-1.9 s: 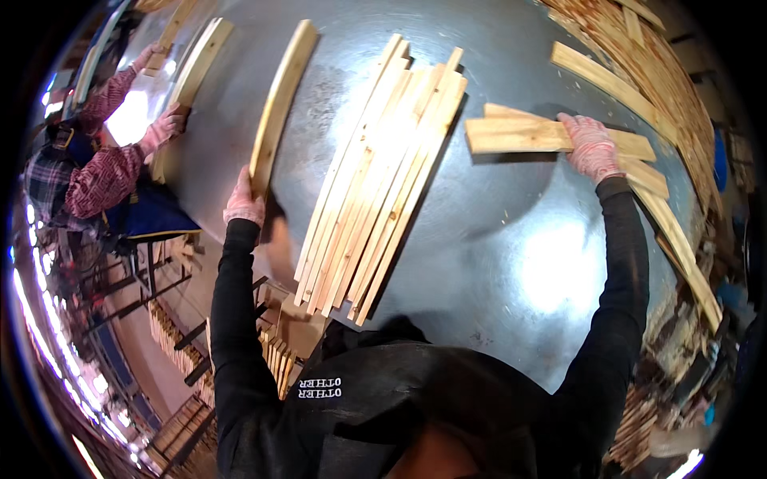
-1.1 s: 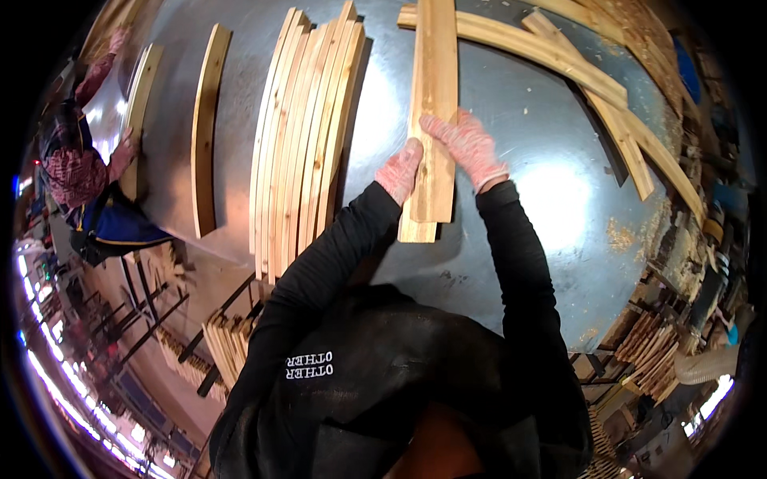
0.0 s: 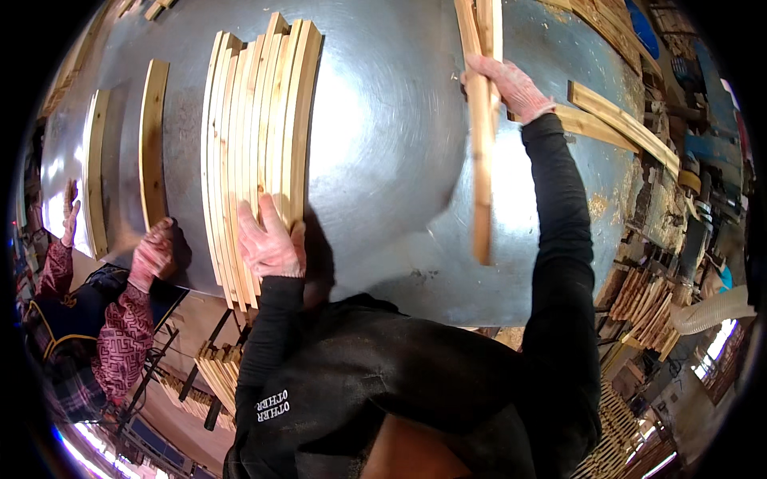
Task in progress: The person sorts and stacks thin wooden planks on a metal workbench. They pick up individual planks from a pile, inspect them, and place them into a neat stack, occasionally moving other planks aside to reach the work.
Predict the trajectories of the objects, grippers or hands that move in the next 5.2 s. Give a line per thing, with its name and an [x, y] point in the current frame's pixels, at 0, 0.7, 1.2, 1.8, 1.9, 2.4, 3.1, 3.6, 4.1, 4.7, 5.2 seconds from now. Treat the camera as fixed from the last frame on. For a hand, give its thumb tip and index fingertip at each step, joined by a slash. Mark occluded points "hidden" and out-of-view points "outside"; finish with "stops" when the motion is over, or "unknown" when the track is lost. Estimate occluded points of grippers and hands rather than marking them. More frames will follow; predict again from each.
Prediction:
small bunch of wooden planks: [482, 108] [244, 179] [192, 230] [227, 135] [224, 143] [232, 122] [196, 125] [342, 158] [332, 153] [373, 131] [375, 145]
knotty wooden plank: hidden [528, 64] [528, 64] [489, 54] [490, 58] outside outside [393, 119] [351, 139] [415, 119] [394, 127]
pale wooden plank: hidden hidden hidden hidden hidden hidden hidden [614, 101] [563, 59] [460, 111] [410, 102]
pale wooden plank: hidden hidden hidden hidden hidden hidden hidden hidden hidden [623, 106] [544, 62]
left hand: [296, 220]/[262, 198] [267, 244]/[265, 209] [210, 273]/[219, 238] [246, 238]/[252, 217] [242, 241]/[244, 222] [255, 236]/[250, 217] [212, 230]/[195, 235] [337, 210]/[348, 197] [345, 194]/[346, 185] [386, 158]/[380, 147] [389, 169]/[384, 157]
right hand: [473, 62]/[466, 77] [358, 163]/[369, 156] [314, 206]/[310, 198] [443, 68]/[472, 24] [489, 75]/[514, 43] outside [351, 3]/outside [380, 103]/[365, 98] [511, 58]/[528, 15] [398, 118]/[410, 96] [535, 82]/[550, 74]

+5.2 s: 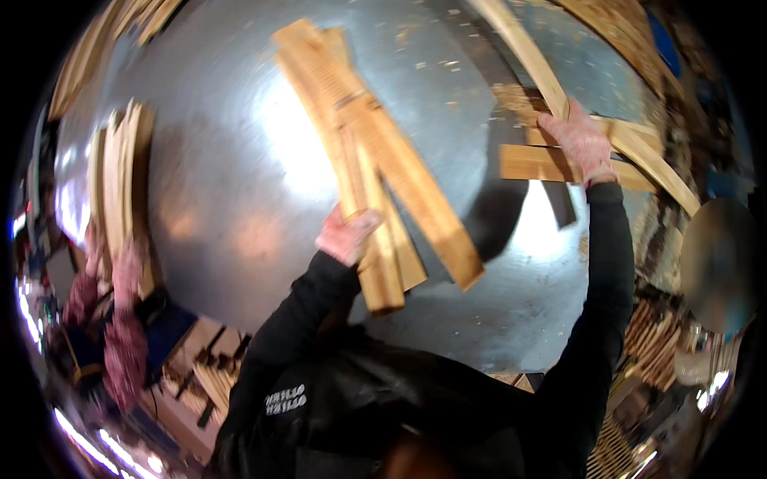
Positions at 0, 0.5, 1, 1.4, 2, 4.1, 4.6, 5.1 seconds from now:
small bunch of wooden planks: [354, 192] [319, 199] [207, 188] [207, 188] [228, 167] [343, 268] [289, 248] [308, 227]
pale wooden plank: [386, 150] [328, 195] [202, 191] [202, 191] [225, 179] hidden hidden hidden
pale wooden plank: [554, 93] [344, 189] [351, 143] [195, 127] [174, 185] [174, 185] hidden hidden
pale wooden plank: hidden [621, 147] [621, 147] [572, 98] [279, 196] [342, 270] [286, 245] [303, 244]
pale wooden plank: hidden hidden hidden hidden hidden [406, 212] [397, 226] [406, 197]
tan wooden plank: hidden hidden hidden hidden hidden [444, 224] [447, 196] [446, 206]
left hand: [370, 216]/[367, 201] [338, 214]/[319, 186] [231, 242]/[162, 224] [192, 244]/[184, 234] [260, 264]/[213, 229] [371, 246]/[351, 197] [302, 251]/[289, 221] [315, 240]/[316, 221]
right hand: [543, 117]/[563, 105] [339, 207]/[362, 174] [399, 124]/[356, 89] [543, 102]/[561, 52] [276, 204]/[279, 187] [351, 193]/[355, 174] [428, 219]/[418, 196] [315, 228]/[337, 200]

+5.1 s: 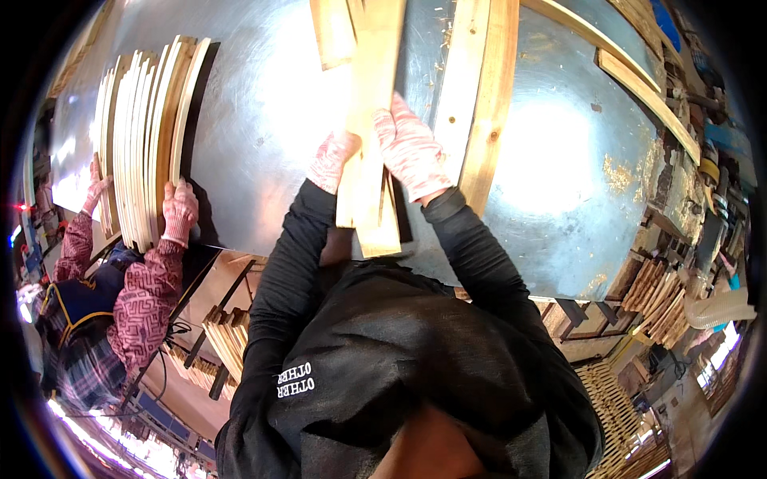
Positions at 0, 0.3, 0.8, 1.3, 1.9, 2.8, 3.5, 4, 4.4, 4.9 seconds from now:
small bunch of wooden planks: [356, 126] [321, 119] [352, 117] [298, 88] [256, 94] [252, 115] stops
pale wooden plank: [374, 114] [338, 108] [365, 82] hidden hidden hidden hidden hidden hidden hidden
pale wooden plank: [460, 90] [467, 86] [338, 100] [295, 62] [261, 77] hidden hidden hidden hidden hidden
tan wooden plank: [494, 102] [494, 102] [479, 97] [324, 92] [282, 96] [280, 113] stops
tan wooden plank: hidden hidden hidden outside [465, 12] [402, 15] [205, 68] [134, 138] [146, 107] hidden
tan wooden plank: hidden hidden hidden hidden [579, 6] [584, 27] [539, 126] [532, 117] [497, 81] [473, 91]
tan wooden plank: hidden hidden hidden hidden hidden hidden [564, 115] [552, 116] [503, 110] [483, 117]
tan wooden plank: hidden hidden hidden hidden hidden hidden [581, 92] [581, 92] [581, 92] [553, 98]
left hand: [363, 139]/[359, 127] [338, 144]/[328, 129] [358, 142]/[348, 131] [325, 159]/[266, 133] [278, 197]/[222, 169] [328, 89]/[404, 100] [211, 158]/[235, 144] [156, 196]/[137, 194] [441, 193]/[430, 129] [401, 151]/[428, 145]
right hand: [371, 117]/[389, 98] [439, 123]/[469, 92] [452, 128]/[494, 103] [438, 48]/[421, 49] [449, 21]/[475, 18] outside [507, 156]/[554, 155] [484, 174]/[542, 165] [466, 159]/[493, 144] [510, 127]/[510, 106]

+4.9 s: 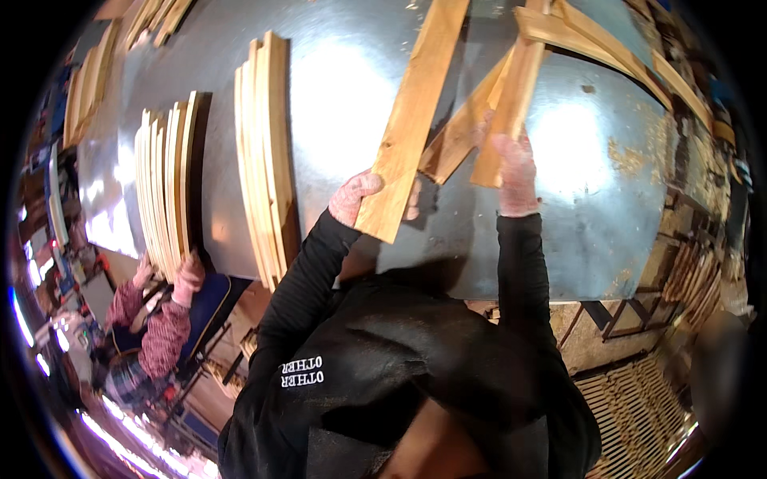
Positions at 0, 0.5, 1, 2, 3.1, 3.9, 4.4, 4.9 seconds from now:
tan wooden plank: [416, 114] [353, 109] [276, 141] [276, 141] hidden hidden hidden hidden
tan wooden plank: [513, 96] [487, 116] [401, 120] [381, 71] [333, 142] [282, 146] [197, 130] [197, 131]
reddish wooden plank: hidden hidden hidden [317, 117] [317, 117] [317, 117] [317, 117] [329, 89]
reddish wooden plank: hidden hidden hidden [522, 128] [427, 105] [341, 80] [371, 69] [384, 81]
left hand: [377, 180]/[411, 168] [348, 206]/[329, 176] [346, 223]/[314, 192] [375, 197]/[373, 177] [316, 237]/[358, 223] [320, 236]/[333, 201] [225, 202]/[212, 204] [341, 192]/[322, 165]
right hand: [493, 134]/[495, 110] [494, 185]/[471, 142] [392, 196]/[435, 150] [523, 173]/[489, 168] [425, 147]/[414, 112] [333, 170]/[337, 142] [392, 169]/[379, 142] [366, 208]/[382, 161]

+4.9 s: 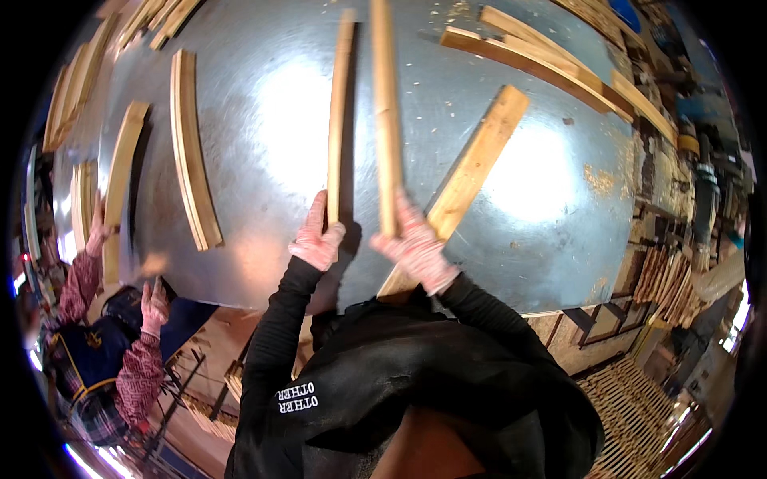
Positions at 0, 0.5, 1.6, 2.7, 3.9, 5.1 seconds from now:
tan wooden plank: [465, 186] [451, 184] [329, 133] [339, 143] stops
reddish wooden plank: [338, 120] [342, 150] [310, 130] [321, 140] stops
reddish wooden plank: [386, 114] [349, 147] [314, 133] [329, 139] stops
tan wooden plank: [539, 66] [539, 66] [448, 61] [201, 160] [138, 191] [138, 191]
pair of wooden planks: hidden hidden [562, 63] [560, 63] [453, 172] [455, 165]
pale wooden plank: hidden hidden hidden hidden [538, 5] [173, 183]
left hand: [345, 224]/[322, 196] [363, 233]/[358, 225] [353, 247]/[309, 224] [235, 227]/[200, 211] [248, 235]/[211, 230] [204, 223]/[200, 227]
right hand: [376, 239]/[390, 194] [428, 197]/[470, 169] [483, 95]/[484, 83] [524, 68]/[542, 34] [545, 35]/[547, 13] [469, 223]/[499, 191]

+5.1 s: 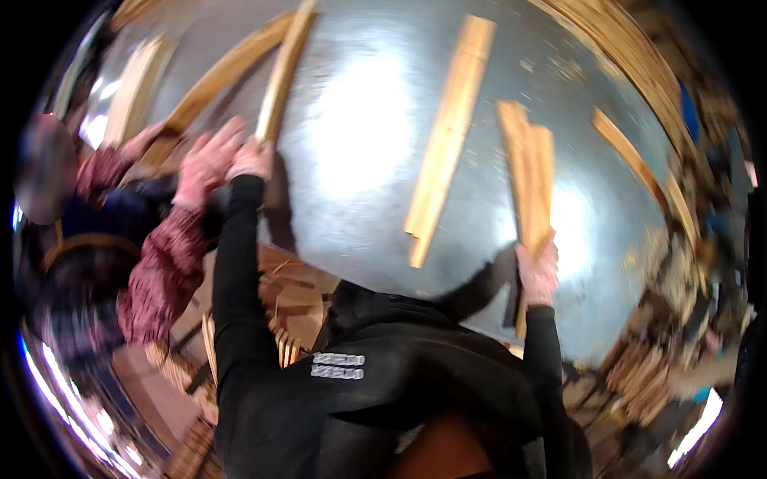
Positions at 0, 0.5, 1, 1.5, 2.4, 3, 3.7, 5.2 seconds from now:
pair of wooden planks: [531, 192] [528, 190] [495, 169] [431, 142] [311, 39] [311, 39] hidden hidden
pale wooden plank: [283, 78] [362, 61] [362, 61] [362, 61] hidden hidden hidden hidden
mottled reddish wooden plank: hidden [675, 191] [675, 191] [614, 124] [546, 141] [514, 121] [503, 128] [499, 138]
yellowish wooden plank: hidden hidden hidden hidden [639, 136] [622, 136] [394, 51] [327, 66]
pale wooden plank: hidden hidden hidden hidden [676, 183] [676, 183] [620, 145] [624, 148]
left hand: [268, 143]/[261, 146] [433, 198]/[414, 152] [426, 205]/[387, 157] [409, 201]/[388, 156] [492, 198]/[492, 190] [446, 187]/[442, 162] [358, 124]/[350, 112] [496, 173]/[492, 153]
right hand: [520, 248]/[553, 230] [546, 186]/[513, 172] [505, 144]/[480, 139] [550, 108]/[570, 74] [564, 141]/[575, 149] [599, 145]/[602, 142] [623, 131]/[646, 160] [611, 178]/[604, 170]

